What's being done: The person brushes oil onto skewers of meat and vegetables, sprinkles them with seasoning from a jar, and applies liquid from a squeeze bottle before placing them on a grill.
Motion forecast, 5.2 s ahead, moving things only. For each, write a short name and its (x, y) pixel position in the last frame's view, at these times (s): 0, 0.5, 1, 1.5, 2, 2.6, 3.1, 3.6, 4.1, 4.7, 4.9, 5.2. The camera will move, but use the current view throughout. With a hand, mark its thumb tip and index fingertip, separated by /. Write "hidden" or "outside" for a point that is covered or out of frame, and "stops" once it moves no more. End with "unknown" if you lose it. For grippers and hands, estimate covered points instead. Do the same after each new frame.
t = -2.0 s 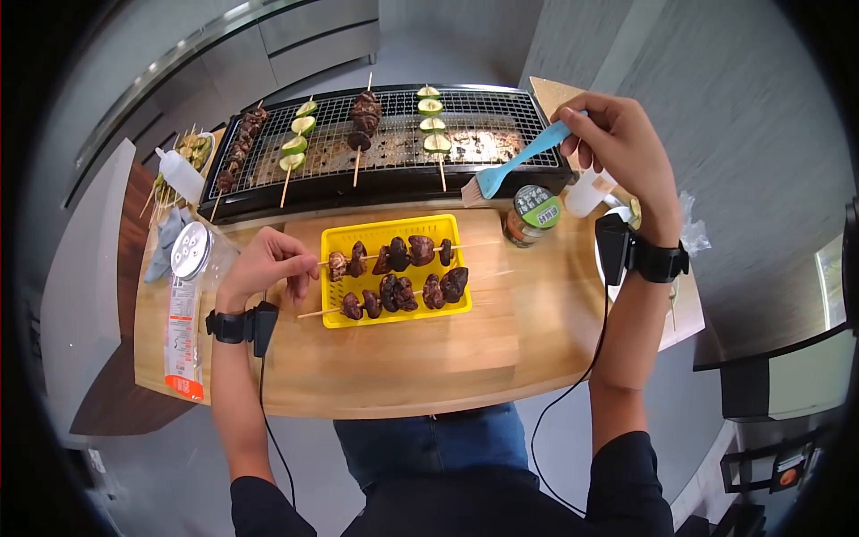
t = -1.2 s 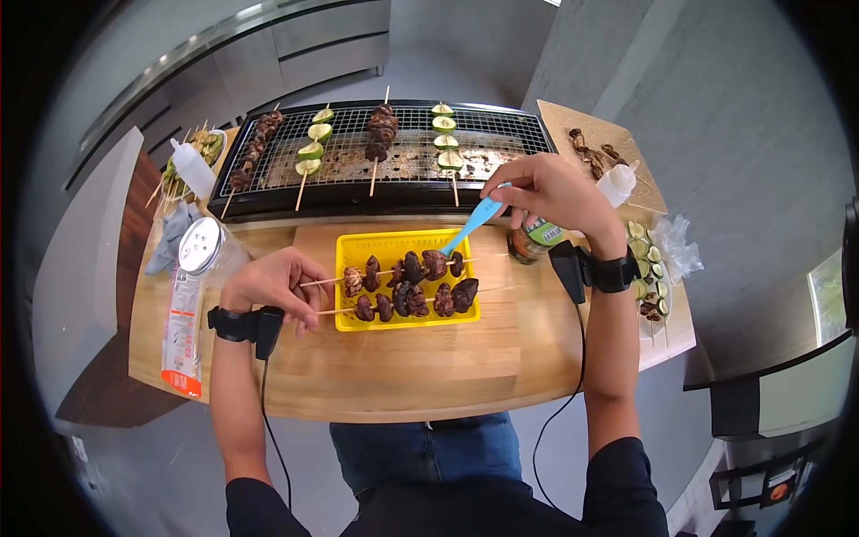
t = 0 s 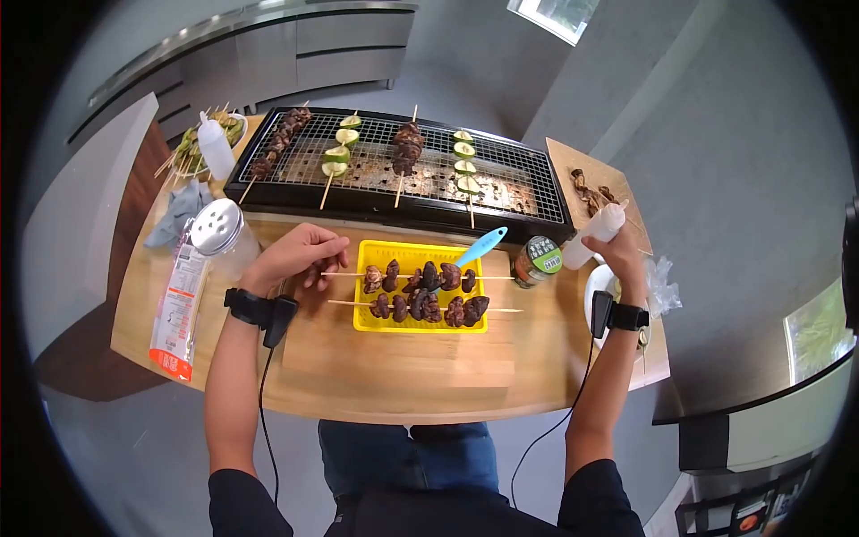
translucent squeeze bottle with orange label: (593, 236) (602, 171) (548, 148) (551, 143) (539, 155) (534, 163) (536, 156) (536, 156) (533, 146) (529, 142) (525, 142) (491, 139)
left hand: (346, 241)/(340, 266) (345, 242)/(343, 263) (345, 244)/(347, 261) (347, 244)/(346, 262) (344, 240)/(339, 267) (343, 279)/(332, 282) (343, 271)/(335, 279) (349, 253)/(341, 270) (348, 252)/(342, 269) (349, 251)/(343, 268) (349, 247)/(344, 266) (342, 232)/(342, 255)
right hand: (585, 240)/(600, 216) (613, 165)/(607, 149) (551, 174)/(555, 134) (574, 152)/(578, 144) (564, 140)/(571, 133) (554, 144)/(563, 135) (558, 141)/(567, 135) (555, 143)/(567, 136) (554, 145)/(565, 134) (548, 149)/(560, 132) (546, 150)/(556, 132) (529, 144)/(534, 121)

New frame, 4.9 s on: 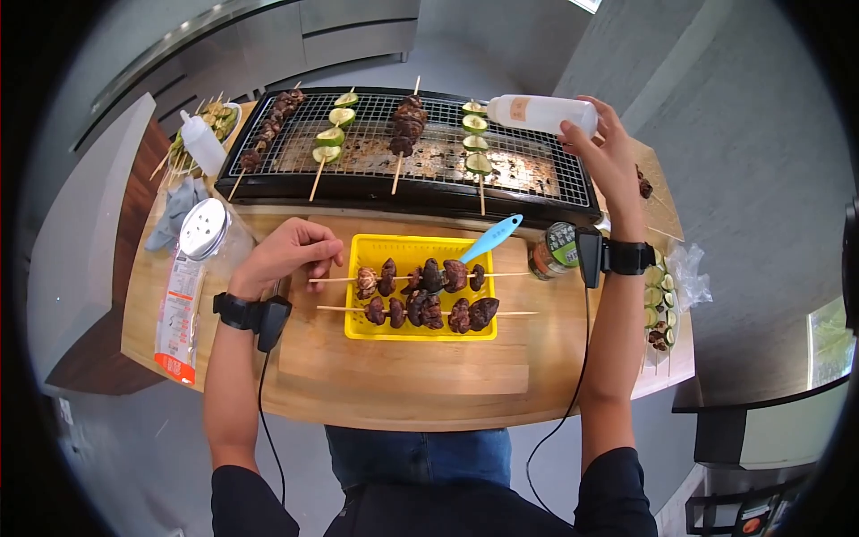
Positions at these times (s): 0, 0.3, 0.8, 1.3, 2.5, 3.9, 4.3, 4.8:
translucent squeeze bottle with orange label: (540, 114) (496, 112) (484, 122) (488, 115) (483, 116) (454, 73) (461, 83) (465, 86)
left hand: (339, 243)/(336, 264) (332, 226)/(334, 251) (335, 227)/(338, 250) (331, 219)/(336, 247) (337, 268)/(329, 278) (322, 216)/(326, 238) (305, 193)/(320, 212) (306, 196)/(319, 210)
right hand: (566, 123)/(578, 102) (545, 116)/(551, 90) (531, 121)/(536, 92) (533, 120)/(540, 93) (519, 131)/(532, 92) (494, 71)/(503, 42) (499, 83)/(511, 59) (503, 89)/(516, 62)

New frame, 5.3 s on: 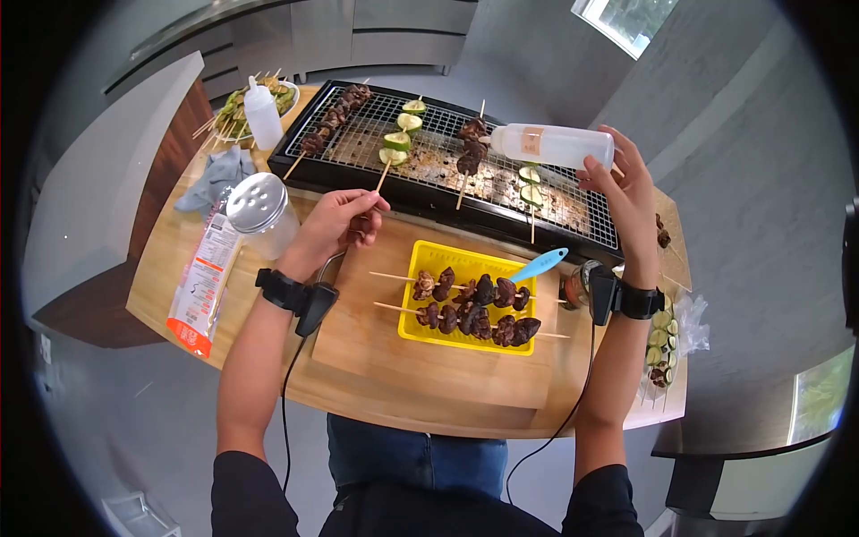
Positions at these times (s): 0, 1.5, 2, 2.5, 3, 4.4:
translucent squeeze bottle with orange label: (549, 145) (516, 220) (510, 225) (524, 215) (536, 217) (562, 221)
left hand: (374, 193)/(383, 211) (393, 271)/(390, 264) (396, 264)/(392, 261) stops
right hand: (591, 158)/(600, 132) (573, 196)/(558, 150) (554, 200)/(544, 149) (543, 206)/(560, 142) (553, 207)/(571, 142) (577, 206)/(593, 145)

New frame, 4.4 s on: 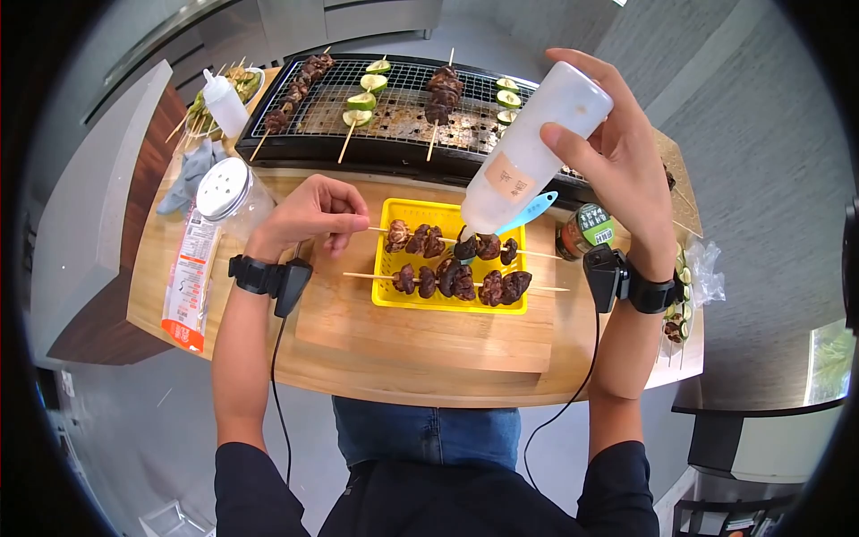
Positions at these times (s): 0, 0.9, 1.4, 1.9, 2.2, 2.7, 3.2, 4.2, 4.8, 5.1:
translucent squeeze bottle with orange label: (533, 152) (566, 154) (575, 163) (583, 177) (576, 185) (555, 184) (530, 179) (500, 180) (489, 172) (481, 173)
left hand: (365, 225)/(361, 226) (366, 225)/(359, 226) (364, 224)/(358, 225) (353, 271)/(371, 239) (353, 284)/(374, 237) (357, 268)/(349, 266) (359, 269)/(344, 273) (356, 271)/(368, 240) stops
right hand: (548, 131)/(559, 61) (581, 131)/(588, 68) (588, 140)/(593, 81) (597, 136)/(595, 80) (580, 147)/(583, 93) (564, 150)/(562, 88) (545, 149)/(547, 85) (512, 150)/(519, 84) (503, 148)/(515, 77) (500, 147)/(515, 76)

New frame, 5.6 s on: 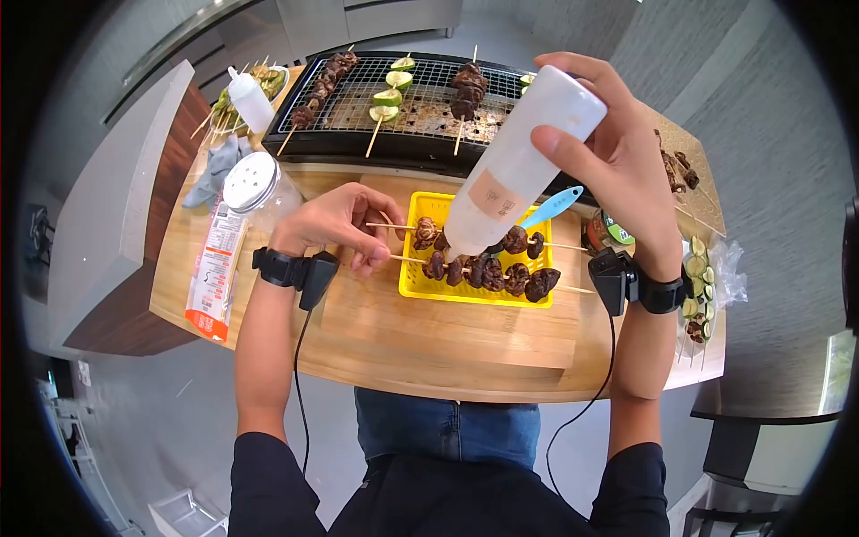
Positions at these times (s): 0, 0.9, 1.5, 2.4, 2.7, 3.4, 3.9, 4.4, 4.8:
translucent squeeze bottle with orange label: (519, 164) (553, 171) (580, 173) (610, 163) (604, 160) (572, 142) (538, 147) (515, 145) (490, 148)
right hand: (539, 134)/(549, 67) (561, 137)/(563, 80) (587, 136)/(587, 81) (618, 131)/(620, 80) (614, 130)/(617, 79) (585, 114)/(598, 65) (547, 126)/(564, 68) (532, 123)/(556, 63) (510, 138)/(541, 70)

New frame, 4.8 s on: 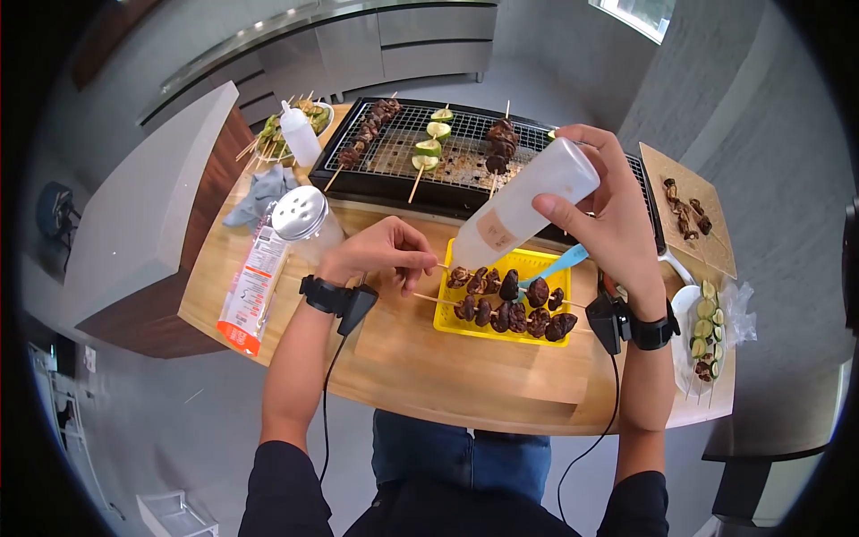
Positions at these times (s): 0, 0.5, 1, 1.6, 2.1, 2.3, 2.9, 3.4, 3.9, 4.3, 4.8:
translucent squeeze bottle with orange label: (522, 207) (537, 203) (539, 204) (504, 148) (487, 147) (487, 152) (486, 147) (489, 148) (495, 142) (507, 136) (576, 89)
left hand: (433, 262)/(427, 273) (426, 232)/(425, 251) (405, 193)/(417, 217) (409, 204)/(421, 215) (410, 204)/(421, 214) (409, 203)/(421, 214) (409, 203)/(421, 213) (409, 203)/(420, 211) (407, 202)/(419, 206) (407, 200)/(418, 208) (408, 197)/(417, 216)
right hand: (539, 199)/(566, 139) (564, 185)/(587, 128) (570, 175)/(590, 130) (552, 162)/(560, 121) (531, 161)/(534, 120) (531, 166)/(533, 125) (532, 169)/(531, 123) (533, 173)/(532, 125) (537, 171)/(538, 124) (550, 160)/(551, 116) (627, 125)/(628, 108)

